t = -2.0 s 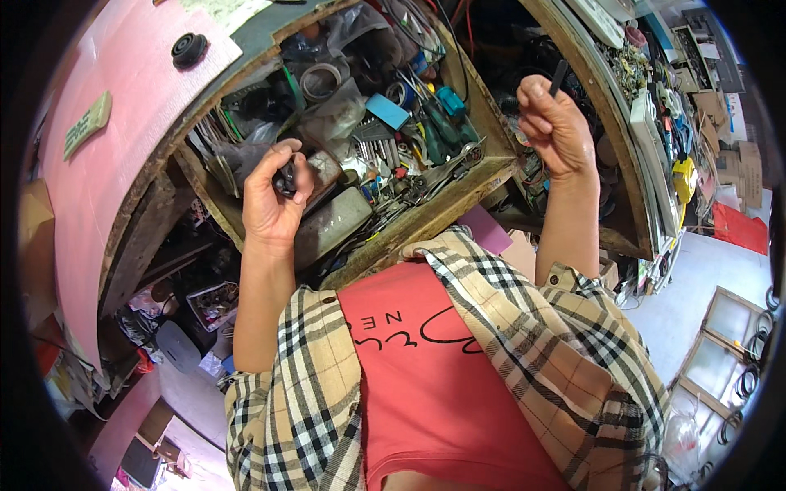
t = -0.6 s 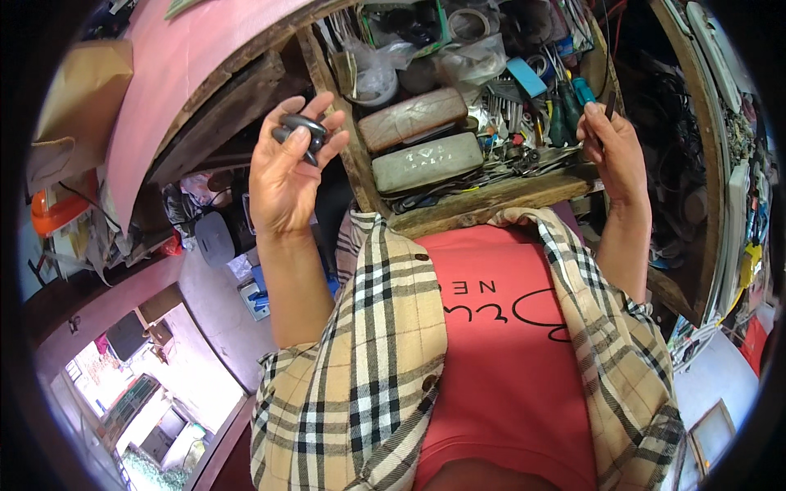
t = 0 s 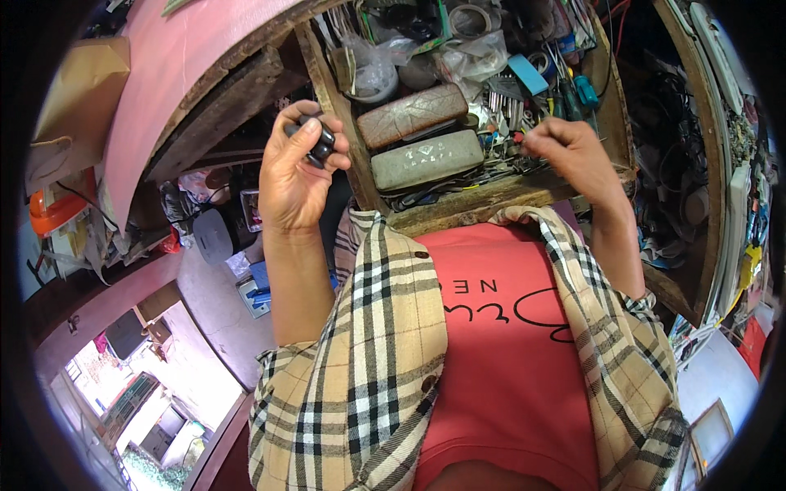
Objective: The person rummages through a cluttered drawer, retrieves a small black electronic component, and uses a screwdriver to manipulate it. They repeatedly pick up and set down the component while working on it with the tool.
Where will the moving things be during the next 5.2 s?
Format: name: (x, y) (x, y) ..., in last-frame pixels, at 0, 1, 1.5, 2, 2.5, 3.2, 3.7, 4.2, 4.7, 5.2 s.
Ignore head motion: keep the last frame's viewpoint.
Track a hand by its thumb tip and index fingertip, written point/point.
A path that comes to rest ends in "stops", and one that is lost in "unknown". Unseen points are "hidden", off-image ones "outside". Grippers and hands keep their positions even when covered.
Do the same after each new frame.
small round black component: (314, 141) (358, 161) (370, 165) (399, 126) (416, 138) (405, 134) (400, 129) (399, 139) (388, 137) (384, 138)
long black tool: hidden hidden (453, 153) (511, 132) (570, 157) (542, 163) (492, 180) (518, 154) (574, 131) (739, 191)
grey-green metal case: (427, 161) (424, 131) (422, 132) (442, 156) stops
brown glasses case: (413, 117) (410, 106) (403, 109) (421, 100) stops
left hand: (310, 123)/(313, 107) (379, 146)/(377, 142) (391, 157)/(387, 150) (421, 132)/(418, 125) (438, 148)/(437, 142) (427, 120)/(428, 120) (415, 111)/(419, 111) (411, 111)/(412, 108) (403, 111)/(403, 108) (397, 113)/(398, 109)
right hand: (530, 137)/(529, 148) (478, 146)/(456, 132) (471, 164)/(462, 159) (553, 155)/(552, 139) (609, 168)/(606, 152) (579, 165)/(576, 148) (525, 180)/(524, 164) (522, 167)/(523, 156) (606, 147)/(597, 135) (742, 233)/(743, 229)

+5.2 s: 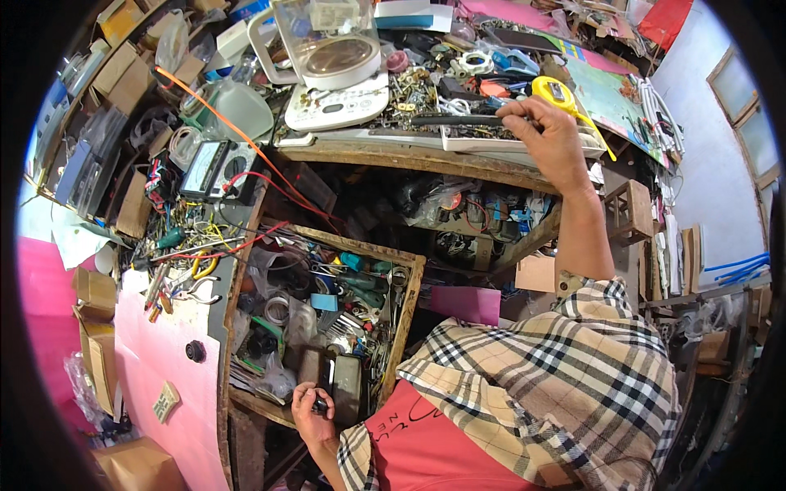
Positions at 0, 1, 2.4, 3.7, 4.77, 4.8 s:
short flat dark metal tool: hidden (458, 130) (386, 256) (370, 315) (343, 309) (342, 307)
right hand: (506, 122)/(504, 115) (475, 138)/(477, 123) (375, 222)/(374, 261) (363, 320)/(374, 317) (341, 322)/(343, 322) (340, 321)/(342, 321)

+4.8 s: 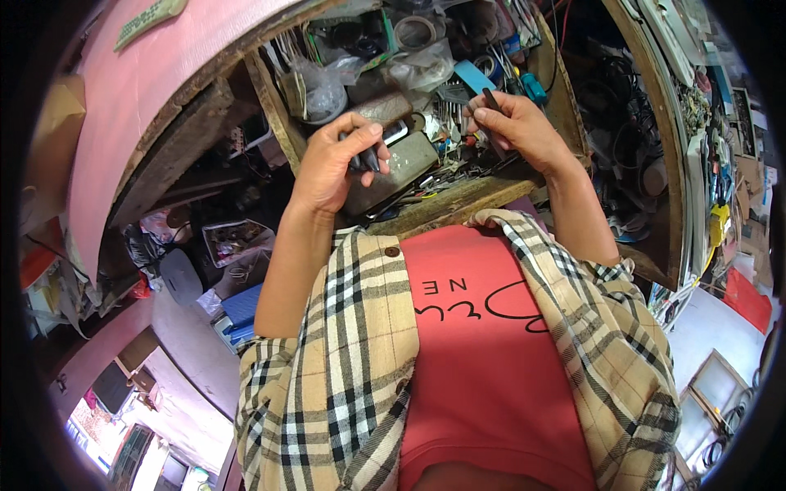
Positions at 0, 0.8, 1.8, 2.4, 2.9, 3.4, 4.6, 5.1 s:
small round black component: (364, 155) (401, 144) (408, 152) (385, 147) (385, 141) (390, 145) (403, 138) (387, 139)
short flat dark metal tool: (493, 106) (459, 115) (448, 121) (429, 172) (459, 128) (444, 110) (473, 116) (436, 181)
left hand: (377, 125)/(377, 134) (422, 119)/(420, 130) (424, 131)/(422, 141) (399, 111)/(398, 125) (392, 104)/(399, 113) (402, 110)/(405, 118) (408, 114)/(415, 112) (391, 113)/(401, 112)
right hand: (476, 112)/(470, 113) (439, 121)/(437, 137) (433, 148)/(437, 159) (436, 181)/(432, 174) (466, 89)/(436, 105) (452, 113)/(436, 98) (477, 91)/(468, 113) (441, 184)/(438, 180)

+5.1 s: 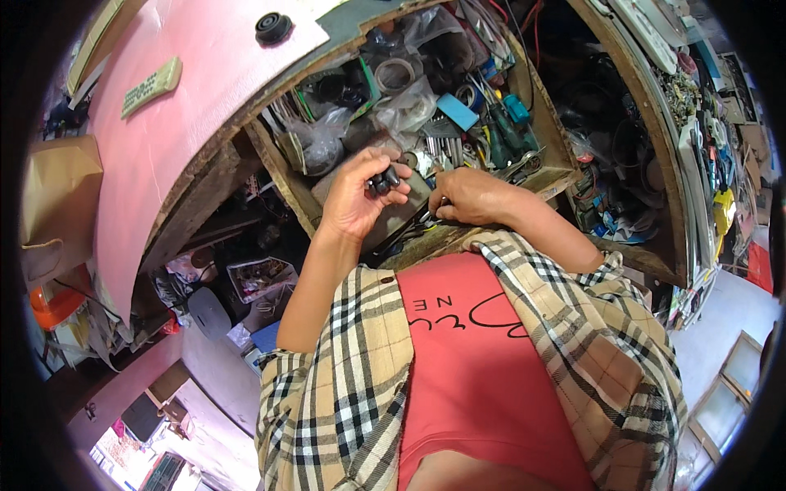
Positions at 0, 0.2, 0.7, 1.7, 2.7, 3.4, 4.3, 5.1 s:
small round black component: (383, 182) (385, 182) (388, 192) (394, 191) (385, 164) (360, 159) (347, 137) (372, 133)
left hand: (383, 157)/(393, 154) (386, 157)/(395, 157) (389, 161)/(399, 170) (399, 171)/(406, 158) (344, 133)/(390, 140) (338, 141)/(390, 135) (373, 102)/(376, 110) (359, 109)/(389, 106)
right hand: (441, 215)/(438, 211) (437, 206)/(434, 197) (441, 187)/(444, 188) (439, 194)/(438, 189) (389, 180)/(387, 151) (358, 147)/(375, 137) (361, 99)/(341, 116) (359, 129)/(375, 122)

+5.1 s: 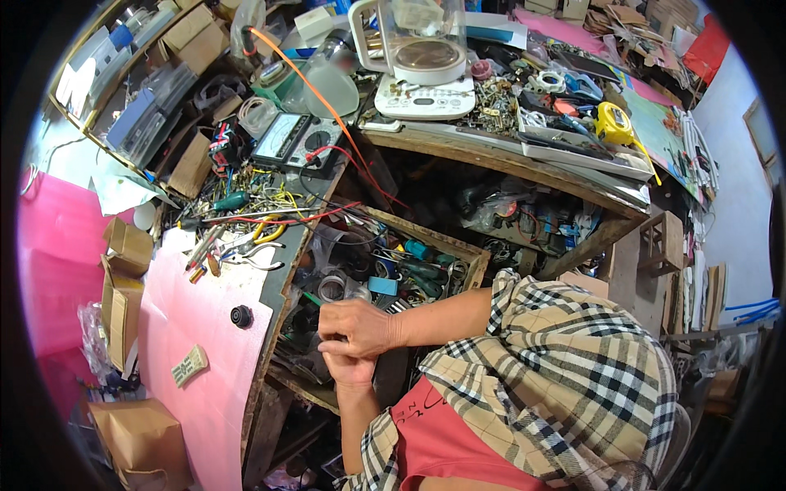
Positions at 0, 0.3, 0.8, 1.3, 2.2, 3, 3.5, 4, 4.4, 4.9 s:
left hand: (324, 327)/(340, 313) (331, 323)/(334, 318) (326, 326)/(316, 318) (318, 323)/(333, 311) (318, 331)/(328, 317) (313, 338)/(311, 329) (319, 333)/(327, 329) (311, 339)/(314, 331) (322, 331)/(333, 314) (334, 337)/(328, 335)
right hand: (325, 346)/(332, 336) (321, 306)/(324, 303) (322, 314)/(327, 327) (325, 341)/(322, 333) (327, 342)/(320, 327) (326, 312)/(327, 324) (327, 339)/(324, 328) (327, 326)/(332, 341) (329, 349)/(322, 341) (328, 333)/(332, 350)

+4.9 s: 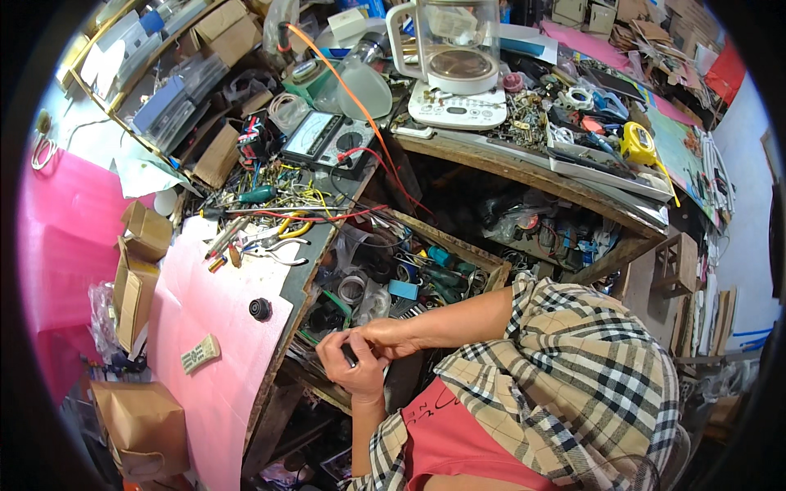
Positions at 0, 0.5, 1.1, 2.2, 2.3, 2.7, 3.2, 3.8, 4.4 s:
small round black component: (352, 354) (357, 330) (354, 351) (353, 348) (362, 352) (353, 322) (349, 336) (350, 324) (354, 338)
left hand: (351, 336)/(345, 334) (341, 328)/(363, 326) (338, 342)/(343, 338) (330, 345)/(332, 340) (337, 346)/(334, 336) (335, 332)/(354, 330) (329, 338)/(336, 333) (331, 339)/(332, 329) (333, 338)/(346, 337)
right hand: (345, 332)/(347, 349) (344, 312)/(342, 317) (348, 334)/(354, 355) (349, 332)/(355, 349) (349, 336)/(352, 356) (346, 324)/(342, 318) (350, 324)/(356, 330) (343, 325)/(346, 325) (356, 327)/(352, 320)

